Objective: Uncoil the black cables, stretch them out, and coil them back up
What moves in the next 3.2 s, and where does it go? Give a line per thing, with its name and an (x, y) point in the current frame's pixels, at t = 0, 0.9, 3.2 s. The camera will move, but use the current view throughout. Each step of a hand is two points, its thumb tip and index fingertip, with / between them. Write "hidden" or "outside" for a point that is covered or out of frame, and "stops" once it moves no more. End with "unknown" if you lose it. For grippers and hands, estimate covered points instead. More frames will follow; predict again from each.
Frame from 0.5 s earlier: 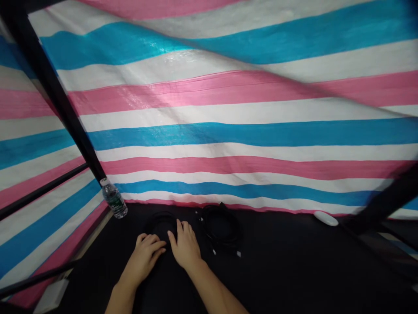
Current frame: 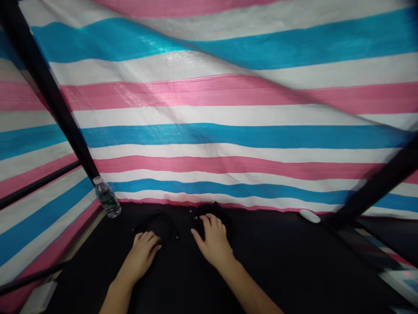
black cable with silver plugs: (213, 222) (247, 228) (288, 215)
black cable with silver plugs: (212, 222) (244, 226) (251, 233)
coiled black cable: (212, 222) (244, 226) (251, 233)
left hand: (160, 245)/(162, 243) (168, 238)/(173, 229) (250, 246)/(238, 224)
right hand: (194, 231)/(197, 219) (247, 237)/(242, 235) (358, 259)/(354, 280)

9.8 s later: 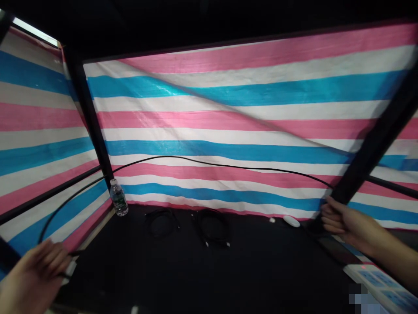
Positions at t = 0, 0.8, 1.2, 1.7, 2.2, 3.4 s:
black cable with silver plugs: (196, 160) (196, 262) (195, 268) (192, 276) (196, 267) (189, 227)
right hand: (319, 193)/(333, 213) (270, 216)/(278, 240) (281, 215)/(291, 241) (290, 221)/(301, 239) (285, 225)/(286, 229) (221, 235)/(223, 249)

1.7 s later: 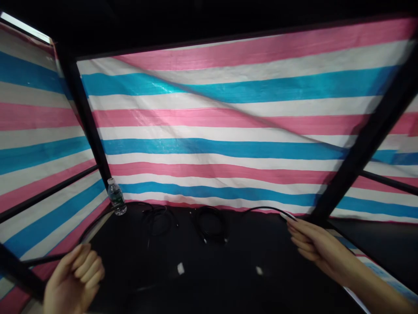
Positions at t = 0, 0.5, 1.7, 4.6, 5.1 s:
black cable with silver plugs: (189, 272) (195, 263) (187, 224) (199, 269) (198, 260)
right hand: (286, 216)/(297, 233) (281, 220)/(283, 224) (218, 231)/(220, 245) (207, 252)/(204, 251) (211, 241)/(214, 257)

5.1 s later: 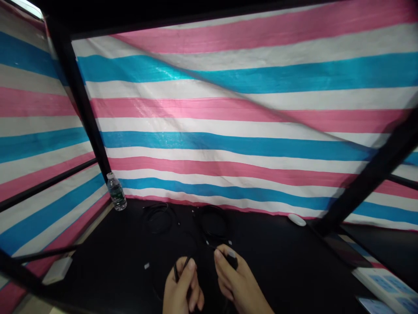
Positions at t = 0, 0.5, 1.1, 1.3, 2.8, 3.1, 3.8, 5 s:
black cable with silver plugs: (201, 266) (204, 263) (203, 278) (205, 272) (203, 280) (198, 270) (201, 276) (160, 217)
left hand: (192, 259)/(194, 280) (198, 260)/(192, 270) (207, 287)/(204, 283) (207, 281)/(201, 287) (203, 298)/(193, 307) (194, 255)/(191, 265) (202, 262)/(196, 290) (166, 242)/(173, 228)
right hand: (216, 247)/(218, 263) (212, 257)/(209, 264) (208, 273)/(201, 256) (211, 259)/(213, 267) (211, 271)/(203, 243) (205, 253)/(212, 264) (198, 266)/(205, 274) unknown

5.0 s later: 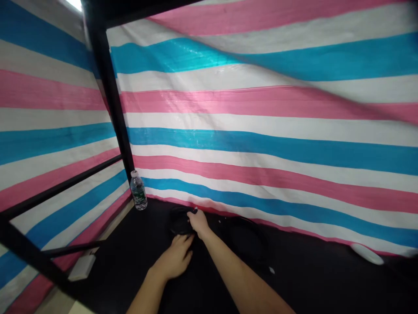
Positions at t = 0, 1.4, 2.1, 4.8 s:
black cable with silver plugs: (183, 223) (188, 221) (197, 224) (197, 224)
left hand: (189, 253)/(197, 238) (192, 237)/(190, 230) (197, 241)/(199, 233) (167, 202)/(160, 200)

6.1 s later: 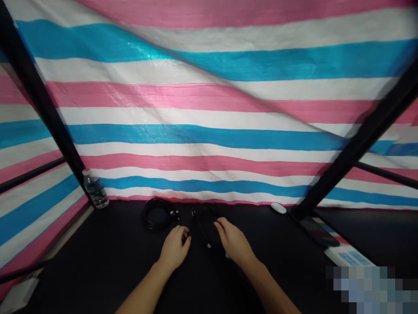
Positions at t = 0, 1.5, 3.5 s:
black cable with silver plugs: (210, 229) (191, 242) (202, 230)
left hand: (189, 238)/(190, 233) (161, 245)/(168, 255) (98, 266)/(91, 280)
right hand: (217, 222)/(214, 227) (213, 252)/(211, 250) unknown

